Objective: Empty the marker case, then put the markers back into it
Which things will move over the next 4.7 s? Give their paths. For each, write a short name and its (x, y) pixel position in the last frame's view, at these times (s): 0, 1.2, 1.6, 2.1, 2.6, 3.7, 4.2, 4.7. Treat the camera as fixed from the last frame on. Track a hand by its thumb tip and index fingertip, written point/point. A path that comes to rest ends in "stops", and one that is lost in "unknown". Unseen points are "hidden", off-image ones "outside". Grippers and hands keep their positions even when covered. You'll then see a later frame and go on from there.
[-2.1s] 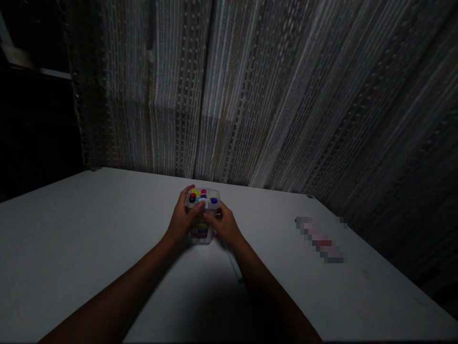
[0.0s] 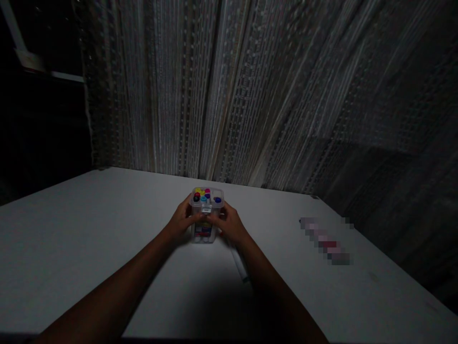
left hand: (206, 213)/(206, 196) (210, 217)/(209, 198) (207, 207)/(202, 187) (215, 200)/(208, 185) (210, 210)/(201, 184) (209, 205)/(201, 185) (210, 212)/(200, 183) (209, 211)/(200, 184)
right hand: (206, 217)/(208, 204) (211, 206)/(213, 200) (208, 209)/(212, 196) (210, 211)/(215, 193) (209, 212)/(214, 194) (205, 216)/(212, 194) stops

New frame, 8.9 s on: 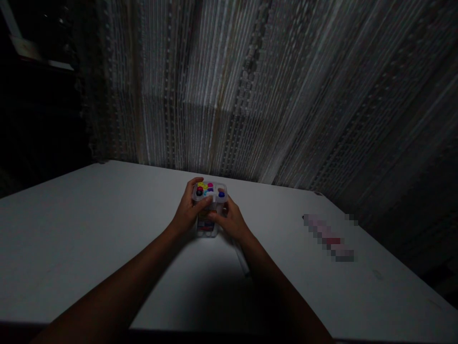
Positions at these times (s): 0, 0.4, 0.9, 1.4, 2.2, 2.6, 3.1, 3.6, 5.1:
left hand: (212, 196)/(204, 180) (211, 199)/(202, 178) (212, 208)/(201, 176) (212, 202)/(201, 178) (211, 199)/(201, 178) (213, 201)/(202, 178) (213, 200)/(203, 178) stops

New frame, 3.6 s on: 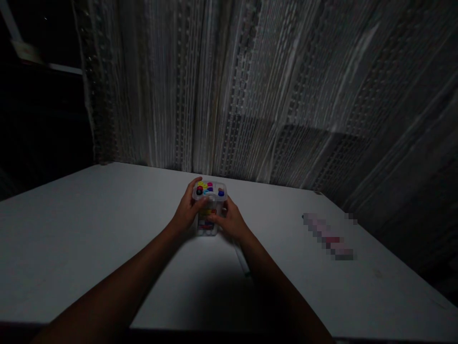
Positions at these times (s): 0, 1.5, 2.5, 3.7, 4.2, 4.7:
left hand: (209, 196)/(203, 179) (211, 196)/(202, 179) (209, 194)/(201, 180) (201, 191)/(203, 179) (206, 193)/(202, 180) (205, 190)/(202, 179)

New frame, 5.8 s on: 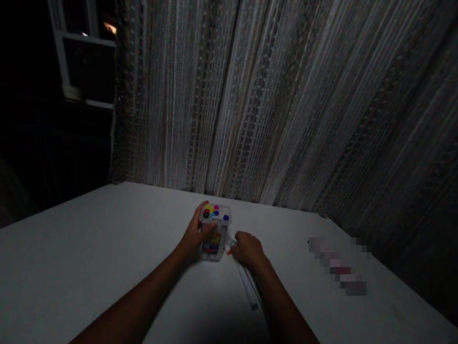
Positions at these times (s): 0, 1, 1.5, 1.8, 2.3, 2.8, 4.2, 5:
white marker with light green cap: hidden (247, 201) (217, 213) (216, 213) (227, 214) stops
white marker with blue cap: (256, 290) (256, 290) (256, 290) (256, 290) (256, 290) (256, 290) (256, 290) (247, 290)
left hand: (215, 221)/(208, 202) (214, 221)/(208, 201) (217, 227)/(208, 201) (217, 228)/(209, 202) (217, 228)/(209, 203) (219, 229)/(209, 204) stops
right hand: (234, 245)/(235, 242) (248, 189)/(249, 186) (215, 204)/(210, 207) (218, 205)/(214, 211) (241, 234)/(238, 235) (234, 240)/(236, 241) (238, 252)/(238, 244) (238, 252)/(236, 245)

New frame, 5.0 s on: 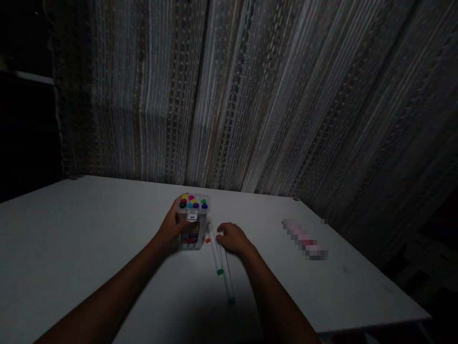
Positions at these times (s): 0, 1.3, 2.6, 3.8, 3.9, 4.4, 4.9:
white marker with dark green cap: (215, 250) (215, 250) (215, 251) (183, 150) (184, 156) (161, 180) (165, 209)
white marker with blue cap: (226, 270) (199, 189) (202, 203) stops
left hand: (198, 219)/(189, 197) (201, 221)/(196, 204) (198, 199)/(201, 195) (195, 168)/(191, 164) (194, 172)/(190, 168) (176, 184)/(175, 184) (172, 209)/(169, 218)
right hand: (219, 238)/(217, 231) (201, 175)/(199, 178) (210, 233)/(215, 227) (228, 184)/(223, 182) (227, 191)/(220, 191) (215, 206)/(207, 210) (211, 207)/(202, 214)

